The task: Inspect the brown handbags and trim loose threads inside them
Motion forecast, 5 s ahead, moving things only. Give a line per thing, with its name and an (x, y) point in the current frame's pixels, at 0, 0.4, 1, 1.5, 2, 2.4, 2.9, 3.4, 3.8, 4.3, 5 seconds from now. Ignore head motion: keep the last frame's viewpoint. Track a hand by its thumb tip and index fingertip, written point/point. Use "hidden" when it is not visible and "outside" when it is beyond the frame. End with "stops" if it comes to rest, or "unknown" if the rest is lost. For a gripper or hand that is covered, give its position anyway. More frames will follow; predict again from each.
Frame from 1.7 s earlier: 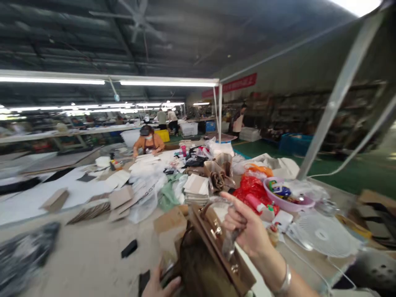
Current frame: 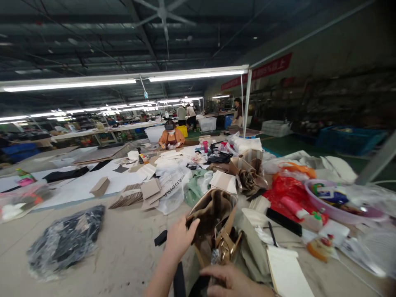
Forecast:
brown handbag: (215, 229) (215, 229) (223, 253) (231, 261) (226, 258) (229, 257) (231, 258) (232, 256) (231, 250) (231, 252) (235, 253)
left hand: (195, 220)/(188, 215) (188, 210)/(184, 218) (190, 223)/(190, 227) (197, 234)/(196, 226) (202, 229)/(202, 228) (203, 228)/(202, 230) (205, 228)/(203, 225) (206, 229)/(205, 227) (208, 215)/(206, 222) (207, 217)/(204, 224) (220, 211)/(218, 216)
right hand: (211, 293)/(200, 274) (251, 258)/(242, 240) unknown

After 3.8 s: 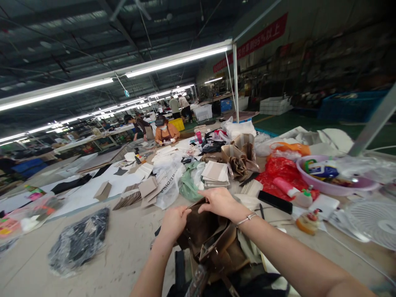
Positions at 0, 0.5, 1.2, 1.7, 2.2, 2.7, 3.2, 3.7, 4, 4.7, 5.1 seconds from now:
brown handbag: (210, 239) (211, 241) (214, 241) (214, 239) (212, 238) (217, 237) (218, 237) (216, 234) (206, 233) (208, 239) (204, 243)
left hand: (189, 209)/(189, 215) (189, 211)/(188, 217) (201, 204)/(201, 209) (199, 203)/(198, 208) (205, 203)/(204, 199) (206, 198)/(205, 199) (207, 199)/(209, 193) (206, 194)/(204, 198) (194, 191)/(191, 195) (173, 212)/(171, 227) (179, 218)/(175, 206)
right hand: (200, 208)/(202, 198) (203, 202)/(207, 200) (207, 203)/(205, 196) (210, 196)/(212, 197) (208, 195)/(210, 197) (219, 199)/(217, 188) (219, 205)/(217, 188) (221, 216)/(228, 188) (215, 227)/(226, 195) (213, 218)/(204, 197) (209, 217)/(203, 209)

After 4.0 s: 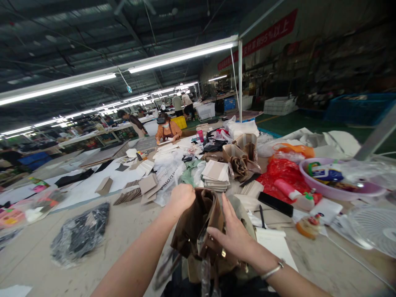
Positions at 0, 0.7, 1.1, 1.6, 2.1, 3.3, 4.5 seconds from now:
brown handbag: (203, 233) (205, 239) (200, 243) (205, 241) (202, 239) (203, 237) (200, 236)
left hand: (193, 190)/(190, 194) (170, 211)/(168, 225) (176, 217)/(173, 205) (201, 208)/(196, 208) (196, 199)/(191, 204) (196, 199)/(192, 204) (185, 203)/(184, 206)
right hand: (212, 227)/(224, 195) (211, 218)/(203, 197) (207, 217)/(201, 208) (207, 218)/(203, 207) (207, 206)/(201, 203) (203, 207)/(200, 198) (201, 200)/(206, 205)

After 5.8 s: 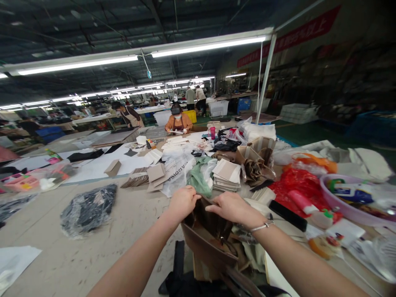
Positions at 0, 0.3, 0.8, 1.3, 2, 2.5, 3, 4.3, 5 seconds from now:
left hand: (199, 197)/(195, 200) (200, 201)/(195, 202) (193, 197)/(191, 200) (193, 196)/(191, 199) (197, 214)/(190, 191) (179, 206)/(187, 193) (190, 196)/(188, 197) (188, 198)/(186, 200) (186, 196)/(183, 200)
right hand: (207, 209)/(216, 209) (205, 199)/(212, 203) (207, 200)/(213, 205) (207, 202)/(204, 198) (198, 196)/(203, 200) (200, 199)/(204, 201) (201, 198)/(206, 202) (196, 193)/(200, 196) (191, 197)/(188, 194)

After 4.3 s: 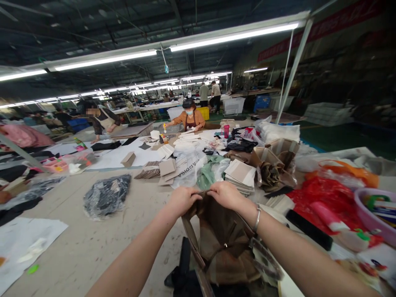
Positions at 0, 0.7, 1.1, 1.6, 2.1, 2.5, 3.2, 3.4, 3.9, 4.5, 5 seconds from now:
brown handbag: (220, 246) (221, 242) (219, 240) (219, 237) (218, 233) (225, 251) (237, 271) (234, 269) (238, 268) (238, 266) (241, 271)
left hand: (200, 197)/(198, 198) (198, 194)/(194, 197) (200, 200)/(198, 196) (198, 196)/(199, 197) (198, 201)/(198, 198) (206, 212)/(204, 209) (218, 213)/(214, 208) (219, 218)/(217, 208) (221, 214)/(219, 206) (222, 213)/(217, 207) (221, 211)/(218, 206)
right hand: (208, 192)/(213, 196) (203, 196)/(201, 193) (203, 192)/(203, 193) (204, 190)/(206, 192) (206, 189)/(206, 191) (216, 200)/(215, 202) (223, 210)/(215, 203) (226, 207)/(219, 207) (226, 206)/(223, 207) (226, 206)/(226, 213) (227, 212)/(221, 206)

